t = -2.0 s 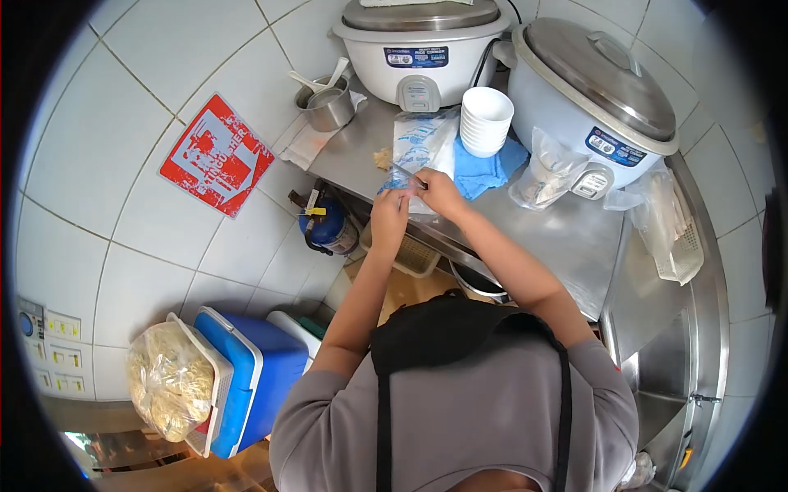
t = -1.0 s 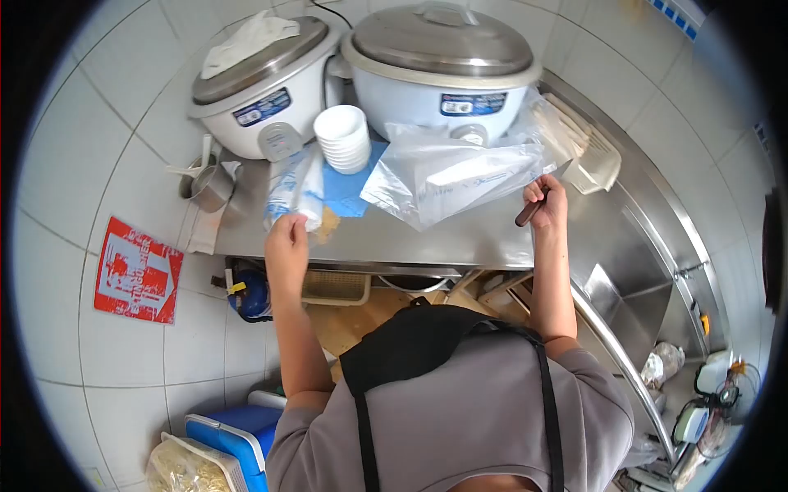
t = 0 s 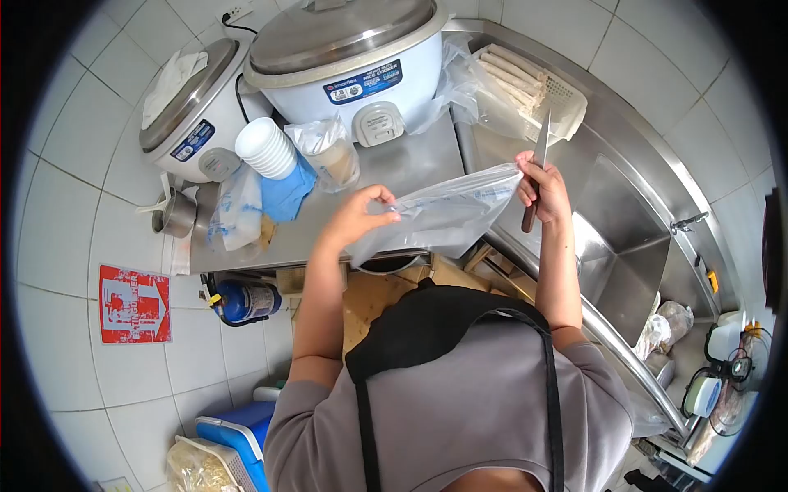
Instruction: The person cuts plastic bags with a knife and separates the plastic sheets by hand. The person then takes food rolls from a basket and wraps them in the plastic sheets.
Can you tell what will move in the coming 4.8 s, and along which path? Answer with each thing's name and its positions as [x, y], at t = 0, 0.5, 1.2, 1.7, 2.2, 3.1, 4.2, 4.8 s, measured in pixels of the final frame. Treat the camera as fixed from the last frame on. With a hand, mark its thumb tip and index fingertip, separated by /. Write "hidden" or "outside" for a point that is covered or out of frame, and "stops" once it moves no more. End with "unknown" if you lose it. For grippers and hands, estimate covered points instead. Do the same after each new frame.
knife with dark wooden handle: [537, 172] [502, 189] [502, 186] [499, 207] [492, 246] [489, 237] [501, 226] [495, 150]
clear plastic bag: [441, 215] [401, 162] [414, 179] [412, 181] [423, 180] [424, 183] [423, 183] [438, 179]
left hand: [397, 216]/[392, 203] [438, 116]/[449, 105] [436, 242]/[430, 229] [454, 229]/[447, 222] [467, 223]/[456, 218] [466, 232]/[465, 225] [483, 227]/[480, 227] [477, 232]/[475, 229]
right hand: [524, 159]/[517, 159] [481, 190]/[474, 180] [473, 172]/[488, 164] [477, 209]/[489, 196] [502, 262]/[498, 244] [494, 249]/[500, 241] [508, 243]/[514, 233] [513, 167]/[500, 147]

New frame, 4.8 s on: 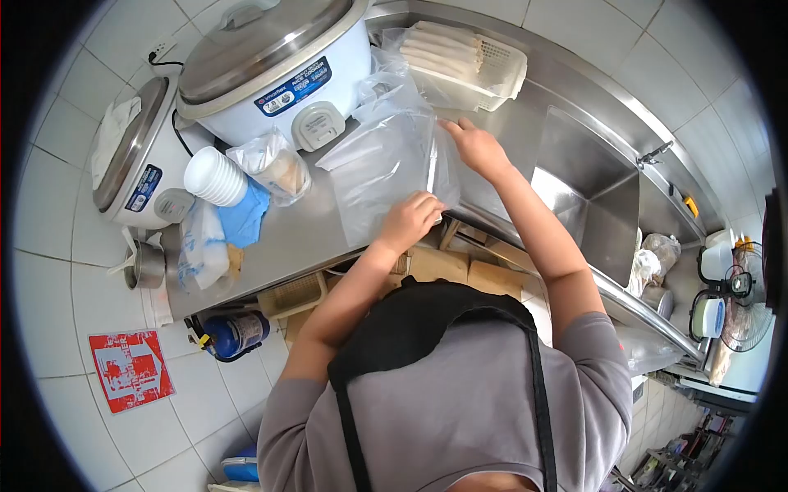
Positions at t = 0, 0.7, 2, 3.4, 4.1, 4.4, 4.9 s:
knife with dark wooden handle: [441, 124] [426, 211] [442, 162] [455, 125] [515, 164] [483, 164] [480, 170]
clear plastic bag: [388, 166] [360, 190] hidden [369, 200] [373, 203] [364, 179] [369, 175]
left hand: [439, 210]/[437, 208] [377, 266]/[352, 223] unknown
right hand: [462, 137]/[445, 120] [437, 231]/[437, 218] [451, 175]/[451, 166] [439, 138]/[444, 138] [489, 159]/[490, 156] [466, 168]/[466, 167] [466, 173]/[475, 169]

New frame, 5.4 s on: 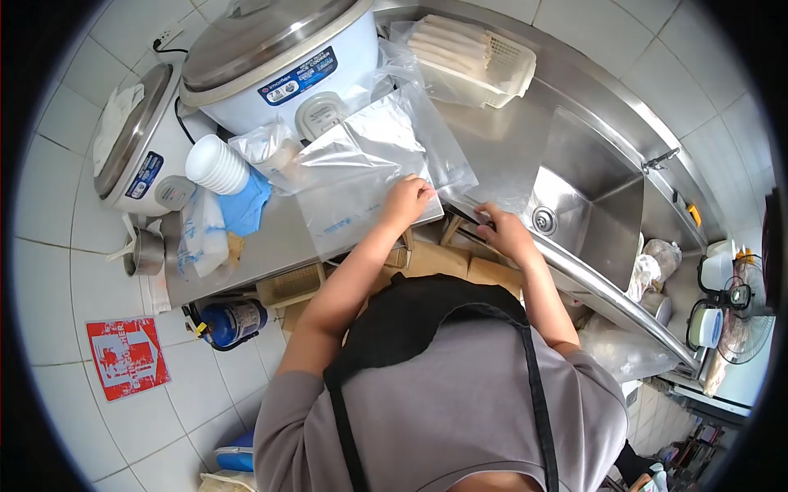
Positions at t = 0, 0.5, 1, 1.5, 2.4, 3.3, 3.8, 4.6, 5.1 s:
knife with dark wooden handle: [474, 214] [475, 196] [480, 191] [457, 134] [451, 97] [540, 124] [373, 132] [395, 49] [407, 69]
clear plastic bag: [372, 170] [376, 168] [375, 169] [375, 168] [373, 169] [403, 161] [387, 192] [371, 156] [358, 152]
left hand: [433, 192]/[428, 192] [465, 196]/[463, 180] [462, 183]/[459, 182] [463, 185]/[461, 183] [462, 183]/[459, 179] [481, 208]/[474, 205] [476, 259]/[471, 255] [375, 237]/[370, 230] [355, 229]/[350, 222]
right hand: [479, 229]/[481, 210] [474, 203]/[484, 189] [482, 203]/[490, 190] [460, 145]/[464, 133] [455, 113]/[455, 103] [532, 128]/[533, 134] [376, 140]/[373, 130] [372, 57]/[376, 55] [383, 79]/[403, 60]

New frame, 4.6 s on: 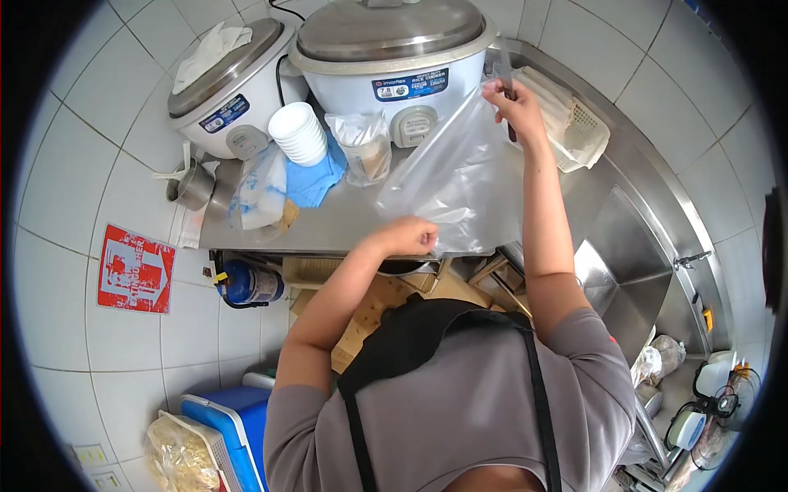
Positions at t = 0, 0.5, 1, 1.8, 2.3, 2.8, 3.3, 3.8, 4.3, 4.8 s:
knife with dark wooden handle: [507, 93] [505, 113] [500, 249] [510, 240] [508, 244] [511, 248] [505, 220] [509, 194] [517, 257] [528, 273]
clear plastic bag: [456, 178] [440, 171] [444, 184] [442, 177] [446, 180] [445, 181] [444, 181] [449, 190] [478, 209] [475, 224]
left hand: [431, 251]/[428, 244] [413, 239]/[410, 230] [419, 219]/[407, 216] [495, 216]/[492, 206] [502, 228]/[497, 217] [499, 222]/[497, 220] [498, 223]/[496, 220] [498, 222]/[495, 219] [501, 277]/[492, 252] [515, 234]/[509, 217]
right hand: [486, 94]/[489, 92] [482, 115]/[503, 103] [495, 265]/[495, 253] [510, 249]/[519, 235] [508, 249]/[516, 236] [515, 258]/[520, 242] [508, 228]/[510, 216] [511, 200]/[504, 178] [518, 266]/[518, 239] [526, 280]/[533, 266]

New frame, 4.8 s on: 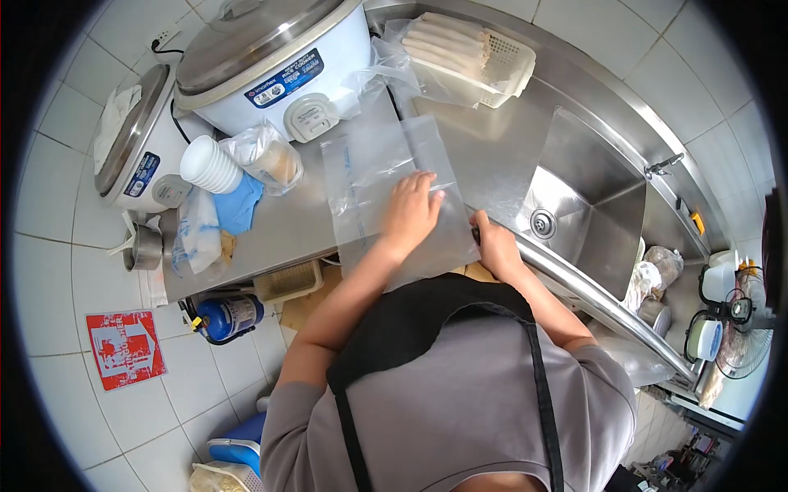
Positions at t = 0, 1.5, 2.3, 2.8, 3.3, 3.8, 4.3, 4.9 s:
knife with dark wooden handle: [474, 229] [460, 126] [476, 150] stops
clear plastic bag: [394, 197] [395, 193] [388, 185] [417, 36] [385, 45] [393, 35] [400, 34] [400, 34]
left hand: [441, 194]/[431, 177] [459, 206]/[438, 172] [351, 184]/[343, 166] [294, 222]/[293, 214] [296, 255]/[294, 252] [232, 256]/[228, 253] [214, 274]/[210, 269] [222, 267]/[214, 257]
right hand: [474, 237]/[477, 220] [461, 134]/[461, 121] [387, 161]/[370, 144] [422, 56]/[426, 51] [366, 28]/[366, 31] [397, 15]/[398, 12] [202, 276]/[200, 275] [204, 242]/[208, 239]

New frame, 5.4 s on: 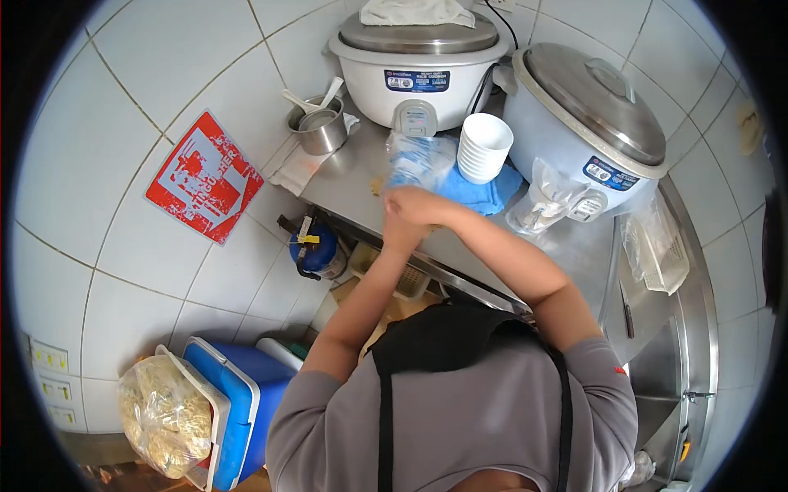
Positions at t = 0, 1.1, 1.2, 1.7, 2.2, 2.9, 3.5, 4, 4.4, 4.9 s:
knife with dark wooden handle: [625, 307] [625, 307] [625, 307] [625, 307] [625, 303] [631, 318] [635, 309] [630, 300] [635, 331] [624, 337]
clear plastic bag: hidden [412, 162] [475, 151] [578, 238] [581, 265] [587, 267] [577, 264] stops
left hand: [421, 213]/[415, 193] [411, 188]/[402, 171] [401, 198]/[382, 181] [602, 294]/[603, 275] [600, 295]/[595, 284] [600, 327]/[598, 321] [595, 317]/[592, 312] [607, 315]/[601, 308] [604, 309]/[595, 305] [603, 310]/[596, 307]
right hand: [394, 210]/[388, 209] [507, 119]/[495, 117] [594, 152]/[582, 143] [625, 278]/[620, 276] [627, 310]/[634, 308] [621, 316]/[616, 319] [627, 304]/[622, 307] [618, 299]/[615, 306] [633, 335]/[632, 323] [625, 344]/[625, 330]

